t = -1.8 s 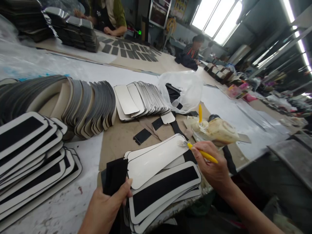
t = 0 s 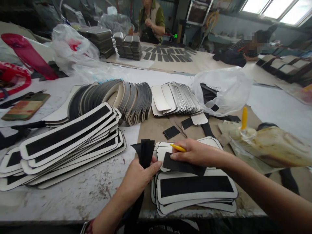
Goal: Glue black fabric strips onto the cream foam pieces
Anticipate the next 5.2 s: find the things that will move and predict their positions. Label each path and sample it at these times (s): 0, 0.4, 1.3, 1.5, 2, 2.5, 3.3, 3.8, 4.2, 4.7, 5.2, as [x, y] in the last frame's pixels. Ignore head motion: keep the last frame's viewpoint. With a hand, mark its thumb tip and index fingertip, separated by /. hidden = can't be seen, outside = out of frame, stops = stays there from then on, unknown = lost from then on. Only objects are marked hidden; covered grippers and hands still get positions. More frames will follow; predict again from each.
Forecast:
yellow-handled glue brush: [181, 150] [170, 149] [215, 154] [226, 150] [210, 148] [204, 143] [227, 139] [247, 155] [250, 178] [259, 186] [257, 196]
bunch of black fabric strips: [145, 156] [147, 153] [147, 154] [149, 154] [144, 153] [141, 152] [142, 152] [138, 156] [134, 160] [134, 163] [138, 170]
cream foam piece: [189, 156] [189, 150] [189, 154] [188, 156] [182, 155] [180, 152] [183, 152] [188, 155] [191, 165] [195, 168] [186, 174]
black fabric strip: [184, 166] [181, 161] [187, 159] [187, 157] [180, 157] [178, 155] [181, 154] [187, 156] [190, 165] [195, 167] [186, 173]
left hand: [162, 159]/[157, 163] [161, 159]/[157, 164] [163, 156]/[157, 156] [163, 157]/[157, 162] [161, 158]/[154, 165] [159, 156]/[151, 163] [160, 156]/[152, 161] [156, 159]/[149, 166] [152, 164]/[145, 171] [150, 162]/[150, 173] unknown
right hand: [172, 157]/[180, 161] [166, 153]/[168, 155] [205, 156]/[210, 160] [214, 151]/[218, 156] [205, 150]/[210, 150] [200, 145]/[203, 145] [220, 139]/[224, 142] [222, 144]/[233, 154] [235, 153]/[245, 169] [232, 166]/[236, 171] [238, 172]/[238, 181]

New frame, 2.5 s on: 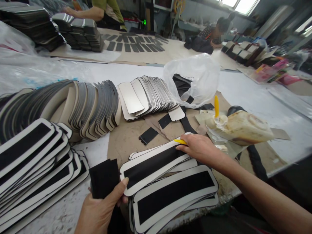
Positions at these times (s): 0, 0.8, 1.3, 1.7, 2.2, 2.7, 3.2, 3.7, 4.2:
yellow-handled glue brush: [182, 142] [203, 135] [222, 154] [227, 183] [236, 187] [236, 201] [233, 189] [226, 153] [198, 138]
bunch of black fabric strips: [105, 180] [105, 180] [98, 189] [86, 203] [85, 209] [98, 212] [109, 214] [101, 186] [119, 167]
cream foam piece: [156, 163] [159, 163] [163, 168] [166, 183] [172, 182] [164, 188] [176, 203] [176, 195] [176, 195]
black fabric strip: [156, 164] [159, 162] [163, 166] [167, 180] [173, 179] [164, 187] [176, 202] [176, 195] [176, 195]
stack of plain cream foam pieces: [154, 151] [154, 151] [154, 151] [154, 151] [154, 151] [154, 151] [154, 151] [154, 151] [166, 165]
left hand: [130, 178]/[122, 187] [131, 177]/[123, 185] [123, 187]/[117, 195] [113, 201]/[107, 211] [108, 202]/[114, 212] unknown
right hand: [178, 146]/[183, 144] [197, 136]/[200, 138] [198, 146]/[210, 153] [211, 158]/[221, 171] [209, 171]/[214, 171] [215, 178]/[217, 184] [213, 186]/[217, 194] [213, 149]/[221, 159] [187, 145]/[192, 148]

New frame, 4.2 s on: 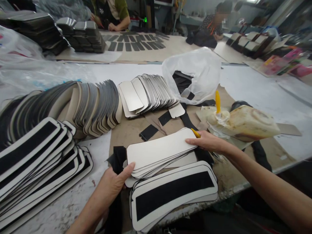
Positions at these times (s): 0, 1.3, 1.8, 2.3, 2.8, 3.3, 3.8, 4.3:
yellow-handled glue brush: [197, 135] [248, 102] [240, 105] [209, 122] [163, 147] [183, 143] [205, 140] [219, 166]
bunch of black fabric strips: [118, 161] hidden hidden [117, 151] [112, 156] [114, 156] [113, 156] [93, 165]
cream foam piece: [161, 148] hidden hidden [162, 144] [152, 150] [149, 150] [154, 149] [138, 160]
right hand: [186, 141]/[192, 144] [246, 94]/[246, 99] [231, 108]/[230, 109] unknown

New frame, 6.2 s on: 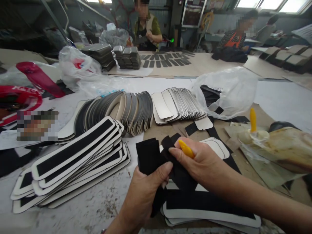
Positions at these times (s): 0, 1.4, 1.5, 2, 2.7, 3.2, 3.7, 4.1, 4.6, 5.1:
yellow-handled glue brush: [188, 151] [172, 148] [172, 148] [176, 152] [216, 146] [215, 146] [248, 149] [263, 165] [265, 168] [272, 187]
bunch of black fabric strips: [149, 159] [150, 152] [149, 151] [152, 152] [150, 154] [150, 153] [145, 156] [140, 162] [140, 168] [142, 168]
cream foam piece: [207, 148] [193, 147] [193, 147] [193, 151] [186, 156] [186, 155] [191, 158] [192, 162] [192, 170] [207, 173]
black fabric strip: [179, 166] [188, 166] [188, 166] [189, 166] [186, 156] [185, 156] [191, 159] [192, 162] [192, 170] [208, 174]
left hand: [171, 165]/[165, 170] [164, 155]/[158, 159] [163, 155]/[158, 159] [167, 154]/[162, 156] [165, 158]/[156, 164] [167, 158]/[159, 162] [165, 162]/[154, 161] [156, 167]/[148, 169] [156, 173]/[150, 170] [161, 176]/[159, 171]
right hand: [171, 147]/[180, 158] [166, 151]/[171, 155] [166, 151]/[170, 155] [175, 158]/[178, 157] [211, 148]/[216, 150] [211, 148]/[215, 147] [230, 145]/[239, 157] [233, 153]/[246, 165] [239, 158]/[242, 167] [253, 161]/[252, 166]

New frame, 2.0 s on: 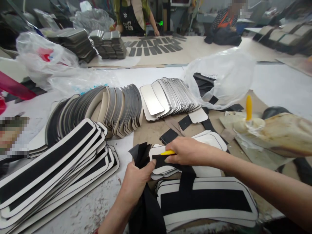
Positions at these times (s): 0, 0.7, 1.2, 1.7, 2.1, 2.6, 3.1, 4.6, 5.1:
yellow-handled glue brush: [169, 153] [212, 141] [211, 141] [248, 146] [267, 166] [270, 170] [277, 191] [284, 214] [264, 208]
bunch of black fabric strips: [141, 157] [139, 159] [140, 159] [132, 165] [127, 171] [128, 178] [127, 182] [140, 194] [144, 191]
cream foam piece: [188, 153] [181, 156] [180, 156] [185, 162] [187, 167] [187, 176] [205, 180] [204, 208] [198, 197]
black fabric strip: [184, 169] [180, 156] [179, 156] [185, 161] [187, 167] [187, 175] [205, 181] [203, 207] [198, 197]
left hand: [159, 157]/[154, 159] [157, 162]/[147, 169] [159, 162]/[150, 167] [156, 169]/[144, 168] [146, 176]/[138, 177] [146, 183]/[141, 177] [150, 190]/[149, 181] [161, 208]/[150, 218] unknown
right hand: [168, 161]/[172, 159] [207, 144]/[212, 145] [207, 144]/[212, 142] [229, 142]/[238, 154] [233, 154]/[247, 165] [239, 159]/[242, 167] [256, 163]/[254, 166] [249, 202]/[252, 207] [238, 202]/[250, 207]

